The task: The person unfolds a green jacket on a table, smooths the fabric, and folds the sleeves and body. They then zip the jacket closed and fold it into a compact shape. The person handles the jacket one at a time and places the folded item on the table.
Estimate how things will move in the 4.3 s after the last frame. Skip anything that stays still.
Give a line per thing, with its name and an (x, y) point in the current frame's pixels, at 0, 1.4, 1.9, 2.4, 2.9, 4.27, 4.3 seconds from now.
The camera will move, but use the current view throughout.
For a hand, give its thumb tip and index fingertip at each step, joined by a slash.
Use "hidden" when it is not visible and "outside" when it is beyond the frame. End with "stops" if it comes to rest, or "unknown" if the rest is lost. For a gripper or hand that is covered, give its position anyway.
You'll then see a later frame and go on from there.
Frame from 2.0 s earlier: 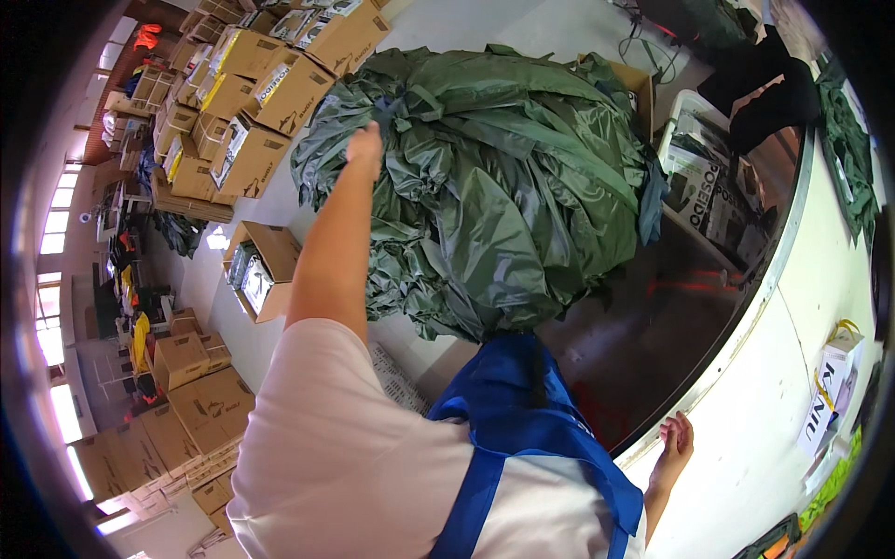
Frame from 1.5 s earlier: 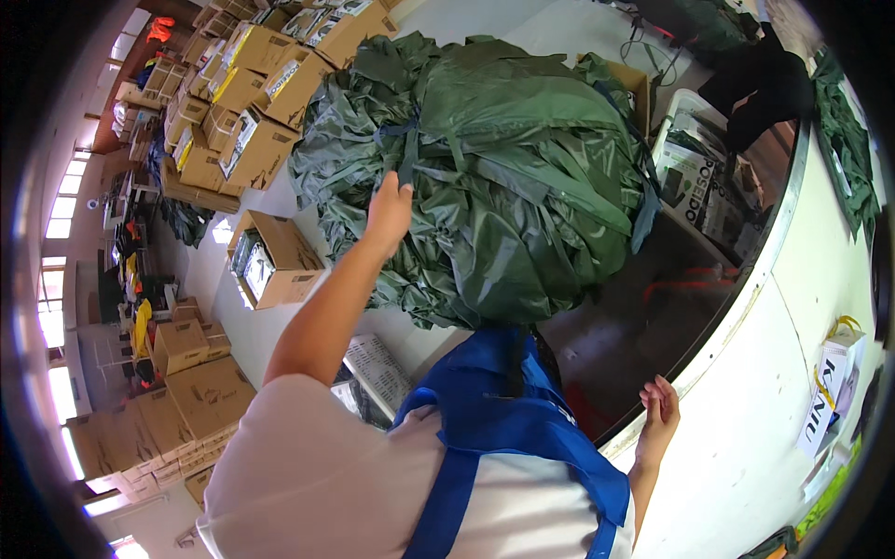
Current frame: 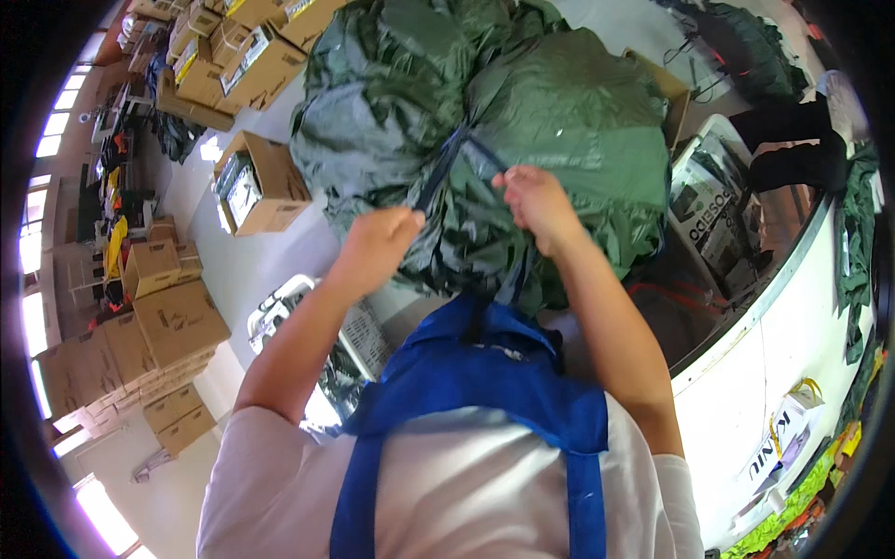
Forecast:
dark blue fabric tie strip: (459, 140) (468, 100) (468, 100) hidden hidden hidden hidden
green jacket: hidden hidden (439, 182) (654, 173) (739, 520) (628, 505) (630, 503)
left hand: (427, 221)/(405, 239) (347, 354)/(350, 343) (383, 157)/(397, 141) unknown
right hand: (508, 173)/(497, 185) (555, 194)/(551, 193) (566, 240)/(576, 222) (670, 374)/(733, 344) outside (618, 506)/(633, 505) (619, 502)/(636, 501)

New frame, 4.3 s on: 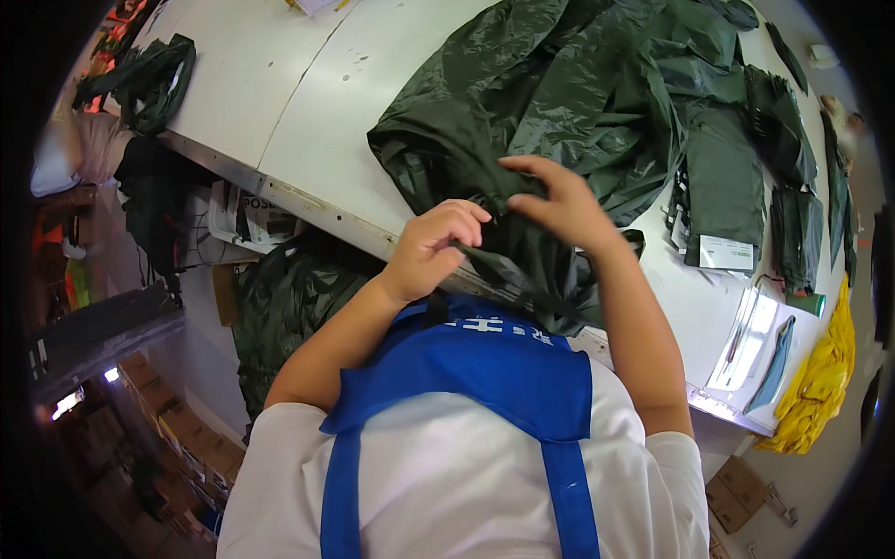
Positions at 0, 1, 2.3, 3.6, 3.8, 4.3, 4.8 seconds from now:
green jacket: (559, 112) (491, 186) stops
green fabric strip with white tag: (506, 273) (757, 247) (665, 427) (503, 334) (504, 352) (599, 335) (578, 345)
left hand: (456, 257)/(466, 249) (613, 219)/(626, 77) (630, 425)/(665, 431) (485, 365)/(476, 345) (502, 397)/(518, 342) (595, 364)/(612, 339) (567, 354)/(581, 345)
right hand: (518, 202)/(510, 164) (855, 278)/(868, 271) (649, 446)/(658, 468) (536, 334)/(544, 308) (540, 329)/(530, 313) (621, 356)/(640, 310) (633, 385)/(610, 332)

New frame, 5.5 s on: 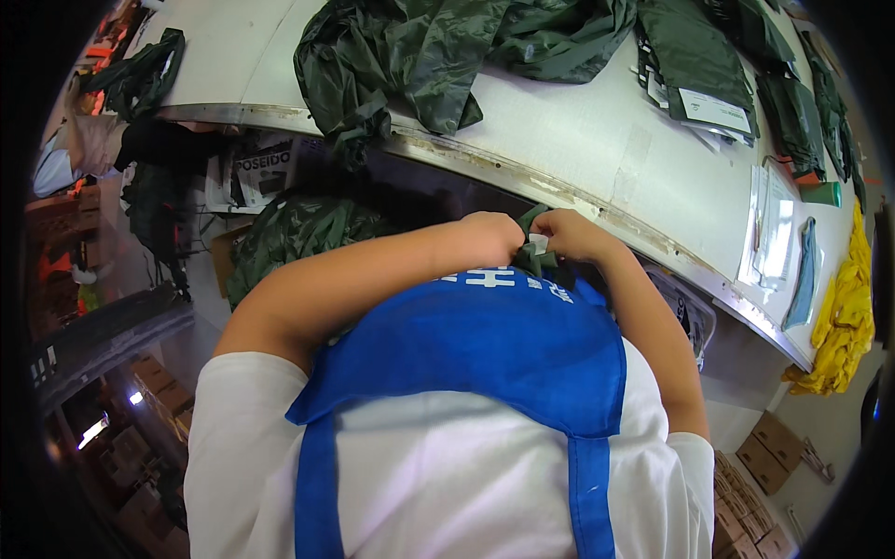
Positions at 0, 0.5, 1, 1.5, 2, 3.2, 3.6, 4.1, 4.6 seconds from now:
green jacket: (434, 49) (434, 49) (434, 49) (434, 49) (434, 49) outside outside outside outside
green fabric strip with white tag: (536, 240) (528, 233) (509, 217) (529, 227) hidden hidden hidden hidden hidden
left hand: (494, 261)/(504, 255) (495, 250)/(499, 248) (488, 221)/(496, 190) (522, 263)/(521, 256) (543, 252)/(516, 252) (370, 8)/(420, 25) outside outside outside
right hand: (543, 250)/(537, 242) (529, 232)/(528, 224) (541, 220)/(539, 211) (544, 229)/(541, 215) (583, 216)/(578, 205) (462, 24)/(449, 22) outside outside outside

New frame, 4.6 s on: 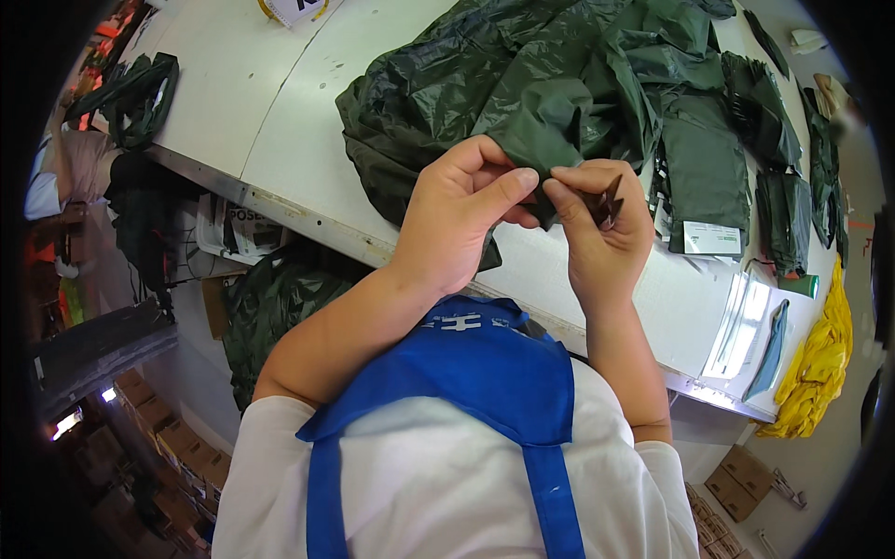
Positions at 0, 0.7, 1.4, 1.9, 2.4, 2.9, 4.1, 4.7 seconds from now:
green jacket: (510, 98) (506, 104) (511, 108) (517, 117) (497, 118) (536, 158) (459, 174) (494, 174)
metal thread snips: (610, 203) (576, 207) (577, 222) (625, 202) (621, 190) (744, 207) (553, 199) (567, 176)
left hand: (523, 170)/(524, 165) (520, 172)/(520, 170) (512, 167)/(520, 158) (392, 107)/(425, 105) (460, 203)/(442, 173) (380, 144)/(399, 131) (438, 246)/(447, 225) (492, 258)/(486, 251)
right hand: (545, 193)/(559, 172) (558, 221)/(583, 199) (563, 239)/(593, 215) (625, 212)/(626, 195) (621, 182)/(608, 178) (740, 208)/(737, 203) (521, 205)/(515, 212) (540, 177)/(541, 189)

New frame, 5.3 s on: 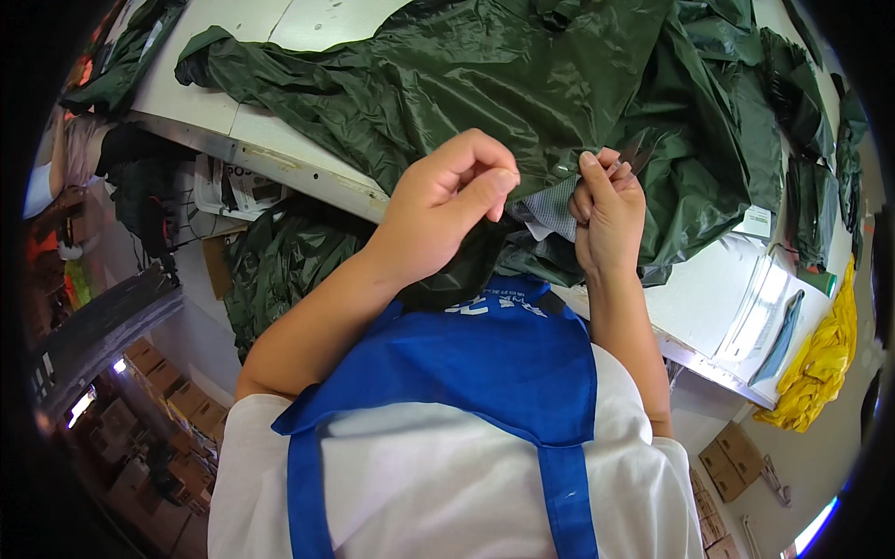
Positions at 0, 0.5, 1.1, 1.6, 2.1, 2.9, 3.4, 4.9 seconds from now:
green jacket: (545, 112) (555, 89) (539, 114) (539, 114) (539, 114) (474, 134) (442, 153) (529, 129)
metal thread snips: (625, 154) (616, 147) (611, 148) (553, 222) (597, 207) (577, 121) (509, 249) (635, 188)
left hand: (507, 176)/(512, 180) (458, 226)/(483, 98) (330, 162)/(395, 60) (396, 147)/(515, 8) (228, 120)/(261, 81) (425, 200)/(447, 211) (435, 181)/(457, 201) (388, 218)/(399, 184)
right hand: (588, 154)/(591, 159) (574, 155)/(578, 162) (597, 156)/(596, 162) (548, 234)/(561, 210) (578, 214)/(592, 195) (551, 129)/(564, 99) (511, 269)/(516, 230) (615, 203)/(615, 194)

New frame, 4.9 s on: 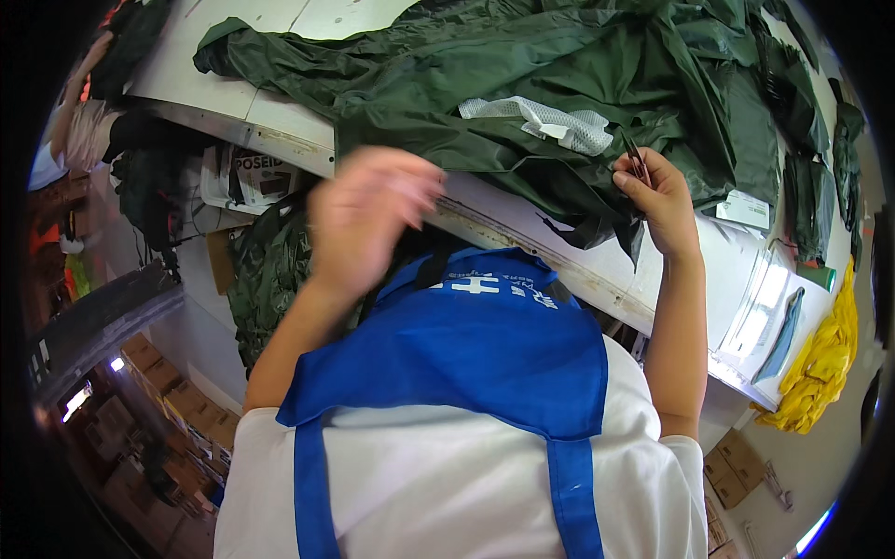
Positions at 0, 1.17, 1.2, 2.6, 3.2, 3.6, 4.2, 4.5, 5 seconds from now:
green jacket: (538, 105) (622, 88) (630, 87) (587, 13) outside outside (562, 72) (565, 108) (591, 108)
metal thread snips: (636, 165) (748, 220) (773, 229) (659, 128) (656, 169) (613, 172) (643, 249) (664, 252) (603, 264)
left hand: (407, 179)/(418, 151) (495, 42)/(525, 32) (502, 30)/(524, 25) (525, 42)/(531, 25) (565, 136)/(573, 113) (558, 197)/(582, 157) (489, 225)/(489, 202) (437, 198)/(430, 175) (479, 172)/(486, 161)
right hand: (618, 179)/(618, 171) (691, 202)/(692, 185) (725, 201)/(725, 190) (650, 133)/(642, 133) (641, 162)/(606, 136) (585, 178)/(569, 152) (629, 250)/(626, 237) (648, 245)/(646, 243) (595, 243)/(610, 226)

